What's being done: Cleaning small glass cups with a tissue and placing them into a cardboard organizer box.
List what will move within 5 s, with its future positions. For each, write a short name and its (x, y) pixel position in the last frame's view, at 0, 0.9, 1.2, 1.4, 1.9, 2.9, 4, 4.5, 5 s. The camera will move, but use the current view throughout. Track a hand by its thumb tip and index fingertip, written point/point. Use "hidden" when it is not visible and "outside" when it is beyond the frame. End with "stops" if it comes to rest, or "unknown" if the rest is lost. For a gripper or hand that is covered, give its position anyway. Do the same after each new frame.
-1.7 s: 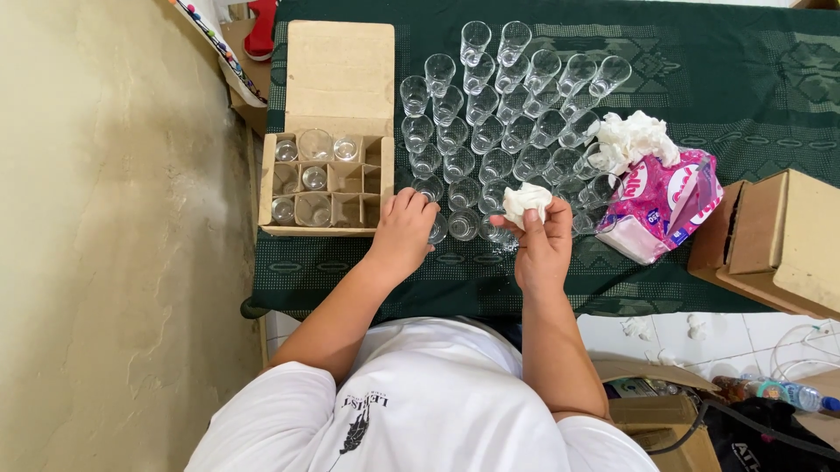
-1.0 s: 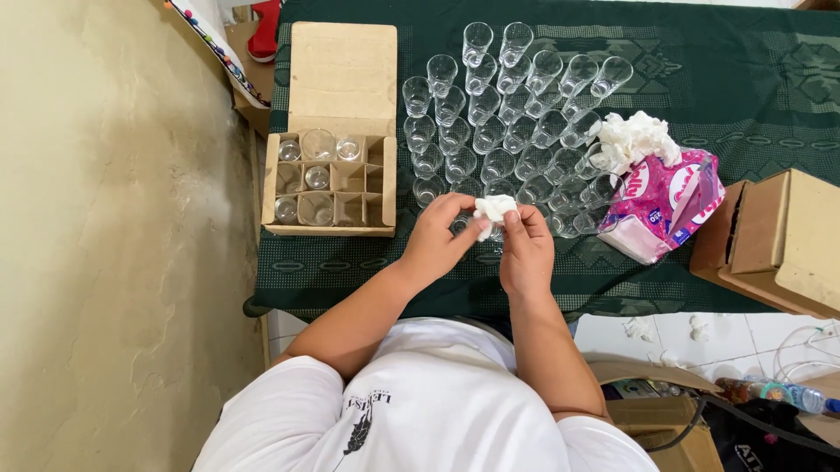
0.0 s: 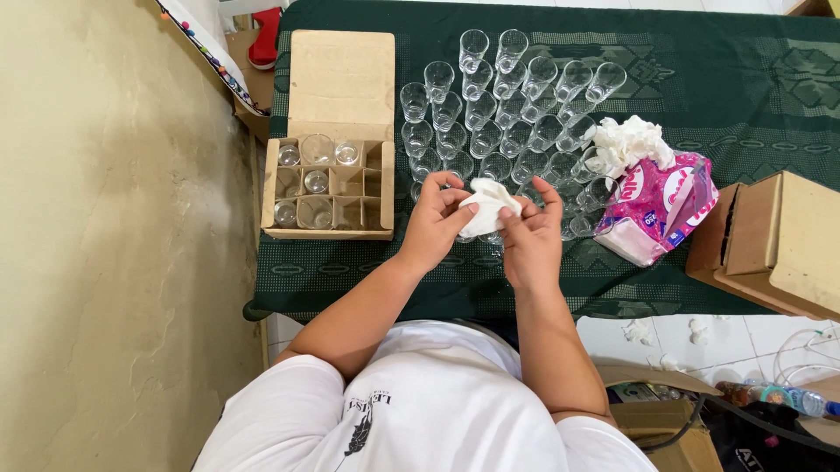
white tissue: (488, 208) (494, 208) (487, 201) (481, 215) (499, 211) (379, 183) (381, 181) (382, 177) (400, 163)
small clear glass cup: (346, 155) (346, 155) (346, 155) (346, 155) (346, 155) (343, 152) (349, 149) (352, 143) (365, 114)
left hand: (474, 206)/(460, 190) (466, 211)/(486, 190) (470, 211)/(473, 181) (466, 215)/(467, 209) (427, 193)/(427, 192) (338, 158)/(342, 143) (349, 157)/(344, 140) (349, 153)/(344, 140) (362, 124)/(363, 96)
right hand: (504, 210)/(537, 183) (536, 205)/(541, 191) (498, 214)/(513, 189) (487, 223)/(496, 212) (534, 189)/(536, 189) (356, 159)/(351, 140) (350, 160)/(349, 139) (353, 155)/(350, 129) (372, 130)/(368, 95)

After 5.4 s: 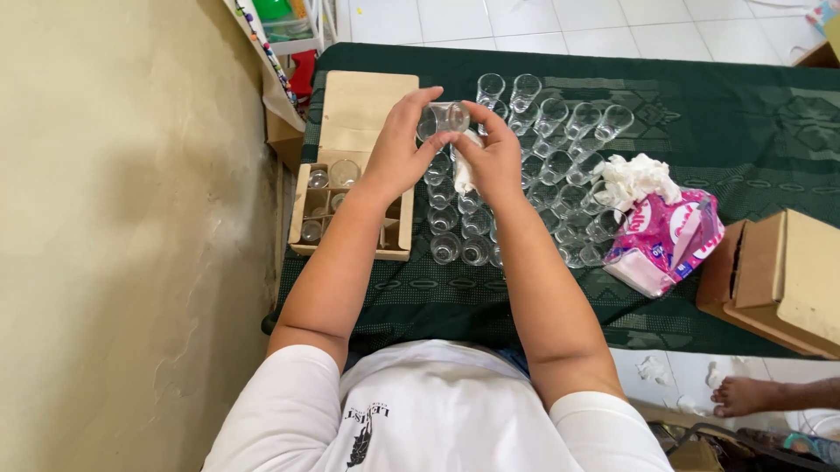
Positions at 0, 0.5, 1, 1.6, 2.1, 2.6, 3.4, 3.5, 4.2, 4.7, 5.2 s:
white tissue: (465, 165) (541, 217) (567, 238) (548, 200) (549, 204) (548, 210) (540, 210) (542, 209) (542, 219) (536, 215) (528, 206)
small clear glass cup: (444, 121) (545, 159) (537, 210) (524, 218) (530, 215) (521, 228) (518, 225) (526, 233) (517, 229) (519, 221) (536, 243)
left hand: (452, 135)/(438, 87) (545, 191)/(527, 123) (538, 212)/(533, 181) (536, 223)/(521, 204) (533, 232)/(529, 202) (527, 234)/(512, 201) (531, 255)/(520, 199) (535, 267)/(519, 202) (523, 237)/(517, 209) (530, 240)/(519, 199) (537, 256)/(531, 212)
right hand: (452, 136)/(466, 104) (562, 176)/(550, 164) (590, 226)/(591, 212) (536, 240)/(548, 206) (536, 234)/(561, 214) (527, 238)/(566, 208) (543, 251)/(547, 214) (551, 241)/(554, 208) (513, 246)/(536, 232) (506, 239)/(535, 211) (509, 241)/(532, 222)

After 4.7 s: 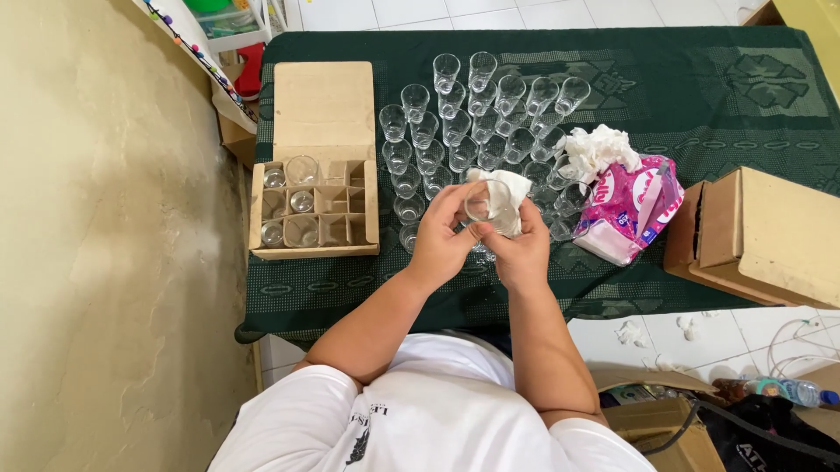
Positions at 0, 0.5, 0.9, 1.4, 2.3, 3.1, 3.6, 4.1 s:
white tissue: (504, 197) (495, 188) (498, 183) (500, 177) (493, 191) (463, 216) (514, 201) (526, 202)
small clear glass cup: (484, 205) (503, 226) (502, 224) (481, 209) (455, 196) (449, 198) (438, 188) (465, 213)
left hand: (497, 223)/(483, 182) (505, 239)/(495, 195) (504, 244)/(493, 198) (492, 232)/(474, 185) (474, 210)/(449, 172) (449, 218)/(435, 176) (449, 203)/(427, 160) (480, 227)/(468, 190)
right hand: (476, 224)/(503, 193) (479, 225)/(501, 204) (481, 228)/(501, 202) (514, 218)/(503, 199) (514, 217)/(512, 218) (457, 237)/(463, 213) (513, 218)/(529, 213) (528, 220)/(547, 226)

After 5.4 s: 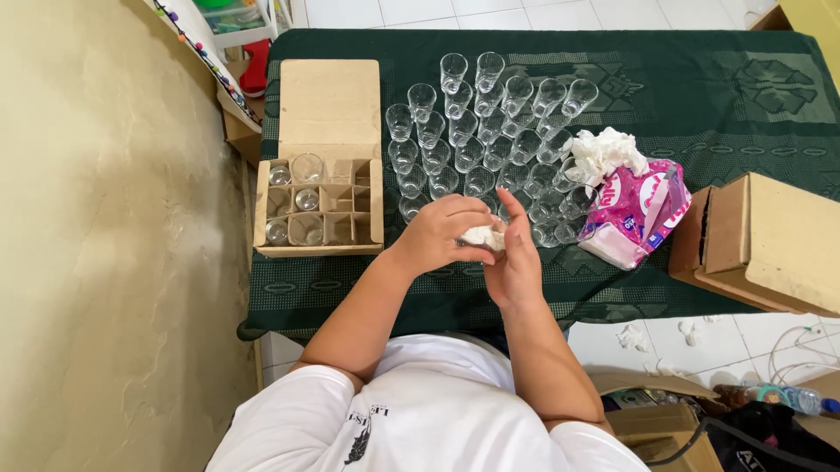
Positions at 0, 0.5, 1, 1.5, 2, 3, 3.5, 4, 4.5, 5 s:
white tissue: (483, 237) (480, 231) (476, 232) (463, 222) (481, 232) (464, 214) (493, 210) (483, 196) stops
small clear glass cup: (472, 235) (465, 227) (465, 229) (460, 223) (473, 228) (460, 208) (485, 203) (479, 192) (475, 200) (476, 201)
left hand: (498, 258)/(495, 222) (473, 224)/(472, 204) (478, 230)/(474, 210) (484, 235)/(474, 206) (485, 249)/(488, 223) (479, 203)/(473, 197) (488, 221)/(497, 189) (488, 198)/(488, 166) (477, 169)/(474, 186) (449, 140)/(479, 214)
right hand: (520, 229)/(504, 198) (475, 255)/(500, 225) (464, 264)/(478, 261) (451, 257)/(457, 251) (487, 261)/(473, 226) (444, 261)/(448, 224) (505, 197)/(490, 201) (476, 222)/(470, 194) (486, 214)/(481, 210) (493, 209)/(487, 213)

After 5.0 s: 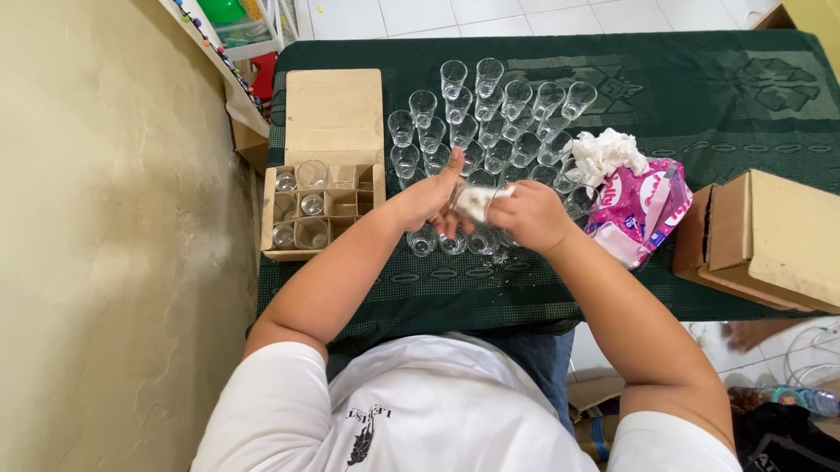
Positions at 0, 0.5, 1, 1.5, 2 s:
white tissue: (479, 202) (502, 179) (499, 187) (486, 196) (509, 182)
small clear glass cup: (475, 202) (496, 179) (494, 182) (483, 196) (486, 194)
left hand: (447, 144)/(479, 215) (493, 189)/(494, 157) (487, 185)/(488, 158) (475, 162)/(483, 183) (479, 173)/(483, 208)
right hand: (494, 211)/(488, 214) (505, 185)/(496, 180) (490, 207)/(489, 192) (495, 210)/(502, 207) (511, 187)/(512, 187)

